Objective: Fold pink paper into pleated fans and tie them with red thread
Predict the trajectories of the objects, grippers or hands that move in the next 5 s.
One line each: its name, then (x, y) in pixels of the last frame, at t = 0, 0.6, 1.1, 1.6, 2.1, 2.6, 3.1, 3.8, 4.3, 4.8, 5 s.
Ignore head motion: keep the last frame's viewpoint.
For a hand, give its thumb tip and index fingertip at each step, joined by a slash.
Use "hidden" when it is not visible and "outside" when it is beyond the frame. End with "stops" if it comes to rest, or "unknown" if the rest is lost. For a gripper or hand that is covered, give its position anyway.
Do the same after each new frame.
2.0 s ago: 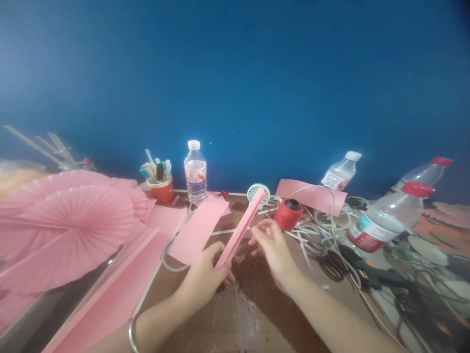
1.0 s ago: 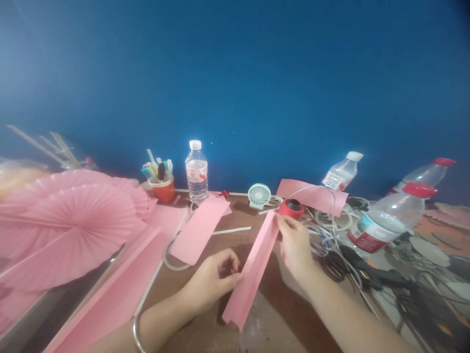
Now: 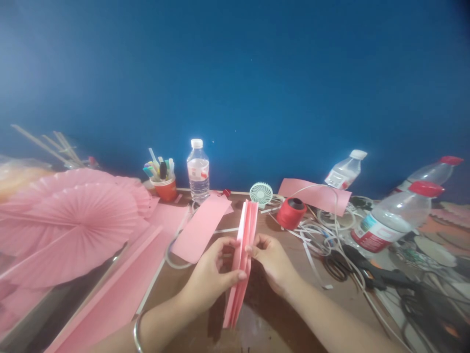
creased pink paper sheet: (242, 261) (238, 240) (237, 242) (243, 250) (244, 228) (230, 223) (230, 257) (240, 259) (243, 256) stops
left hand: (245, 273)/(240, 246) (224, 240)/(222, 239) (223, 238)/(219, 234) (240, 271)/(238, 246) (220, 235)/(221, 241) (195, 214)/(193, 218) (213, 223)/(212, 220) (233, 300)/(229, 307) (228, 302)/(237, 299) (231, 304)/(245, 295) (230, 296)/(242, 294)
right hand: (243, 247)/(256, 255) (255, 231)/(255, 238) (251, 236)/(247, 238) (244, 246)/(243, 243) (260, 227)/(257, 226) (266, 224)/(266, 225) (270, 278)/(259, 278) (264, 299)/(260, 299) (264, 287)/(266, 292) (266, 285)/(268, 292) (265, 283)/(269, 292)

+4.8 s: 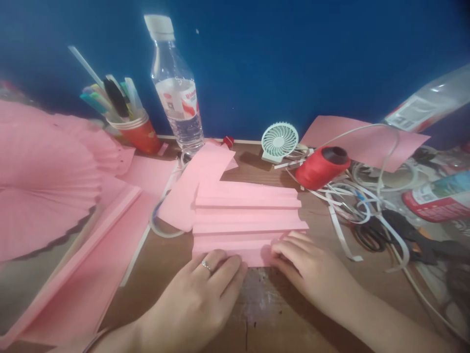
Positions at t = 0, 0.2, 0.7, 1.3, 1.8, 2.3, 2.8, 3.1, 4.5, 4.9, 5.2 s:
left hand: (230, 285)/(249, 269) (229, 277)/(245, 268) (222, 286)/(231, 288) (223, 286)/(229, 291) (226, 266)/(241, 268) (215, 262)/(234, 264) (215, 262)/(239, 259) (220, 266)/(252, 261) unknown
right hand: (275, 257)/(277, 263) (274, 255)/(278, 263) (289, 273)/(288, 280) (291, 265)/(297, 274) (274, 257)/(271, 260) (282, 256)/(289, 258) (288, 252)/(292, 259) (287, 252)/(293, 258) (307, 242)/(316, 252) (289, 256)/(277, 255) (279, 271)/(260, 261)

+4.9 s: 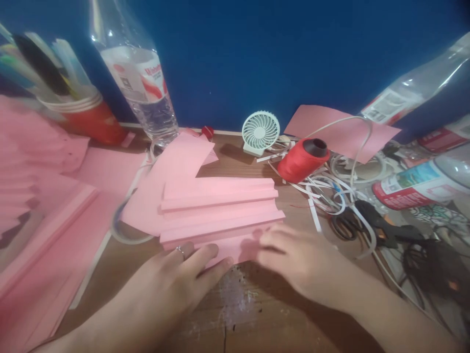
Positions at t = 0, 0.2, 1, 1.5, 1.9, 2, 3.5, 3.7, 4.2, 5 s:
creased pink paper sheet: (222, 221) (222, 220) (222, 222) (237, 220) (237, 220) (237, 219) (236, 233) (235, 229) (236, 219) (243, 222)
left hand: (185, 271)/(230, 260) (194, 270)/(230, 259) (193, 269)/(230, 259) (182, 259)/(178, 267) (217, 346)/(224, 286) (207, 343)/(213, 282) (167, 308)/(185, 290) (204, 274)/(202, 275) (210, 269)/(208, 272) (206, 264)/(208, 267)
right hand: (269, 255)/(257, 255) (258, 271)/(239, 262) (298, 248)/(282, 245) (249, 291)/(222, 264) (246, 292)/(222, 264) (246, 291)/(222, 263) (301, 259)/(292, 258) (262, 267)/(254, 257) (251, 262)/(241, 259) (270, 258)/(258, 256)

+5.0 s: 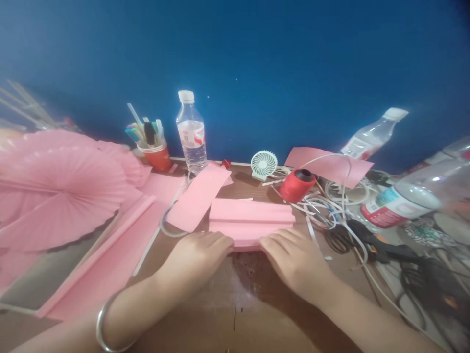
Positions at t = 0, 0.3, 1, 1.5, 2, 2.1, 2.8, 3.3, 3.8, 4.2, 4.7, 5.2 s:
creased pink paper sheet: (251, 223) (250, 291) (271, 313) (254, 291) (251, 292) (251, 291) (245, 278) stops
left hand: (225, 248)/(225, 254) (228, 256)/(232, 261) (217, 241)/(232, 242) (219, 238)/(224, 243) (218, 244)/(224, 249) (216, 247)/(222, 251) (203, 249)/(212, 253) (197, 253)/(221, 242) (203, 251)/(226, 240) (204, 253)/(227, 241) stops
right hand: (270, 248)/(262, 249) (285, 261)/(277, 261) (307, 251)/(295, 255) (263, 238)/(263, 244) (261, 245)/(250, 236) (260, 247)/(248, 238) (272, 241)/(261, 241) (277, 228)/(269, 234) (274, 231)/(275, 238) (275, 235)/(276, 242) (276, 234)/(278, 244) (285, 231)/(277, 237)

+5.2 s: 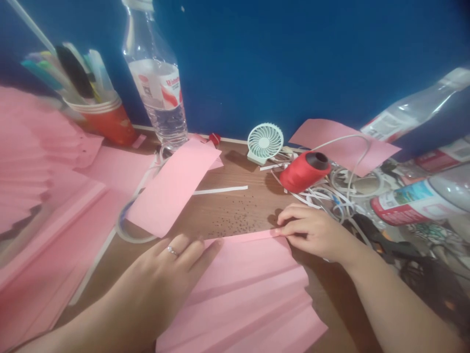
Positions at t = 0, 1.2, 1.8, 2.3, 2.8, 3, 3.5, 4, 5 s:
creased pink paper sheet: (239, 296) (231, 296) (232, 293) (232, 295) (229, 302) (229, 303) (234, 300) (232, 313) (244, 323)
left hand: (180, 266)/(217, 246) (187, 267)/(215, 246) (183, 267)/(216, 245) (192, 269)/(217, 248) (140, 287)/(163, 272) (152, 264)/(168, 261) (192, 295)/(209, 262) (213, 310)/(215, 272) (211, 291)/(223, 244)
right hand: (286, 232)/(276, 237) (238, 286)/(247, 244) (262, 270)/(282, 242) (237, 285)/(227, 243) (241, 286)/(226, 244) (240, 285)/(226, 244) (245, 274)/(247, 237) (240, 268)/(220, 236) (235, 271)/(222, 238)

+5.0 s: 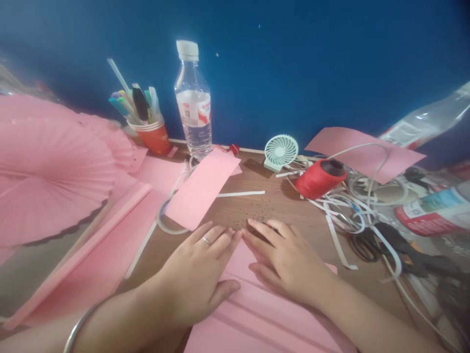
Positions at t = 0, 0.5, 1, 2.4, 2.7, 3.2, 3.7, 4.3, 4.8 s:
creased pink paper sheet: (266, 308) (276, 318) (261, 325) (258, 318) (260, 318) (261, 326) (260, 332) (256, 289) (258, 273)
left hand: (235, 277)/(245, 238) (234, 268)/(242, 236) (227, 268)/(224, 267) (241, 261)/(250, 234) (224, 255)/(255, 230) (239, 262)/(245, 261) (245, 259)/(236, 270) (230, 232)/(224, 244) (205, 213)/(209, 211)
right hand: (255, 264)/(243, 234) (285, 265)/(274, 247) (298, 265)/(282, 258) (275, 256)/(262, 230) (275, 256)/(266, 233) (275, 262)/(274, 264) (271, 260)/(268, 266) (298, 224)/(294, 231) (300, 221)/(298, 228)

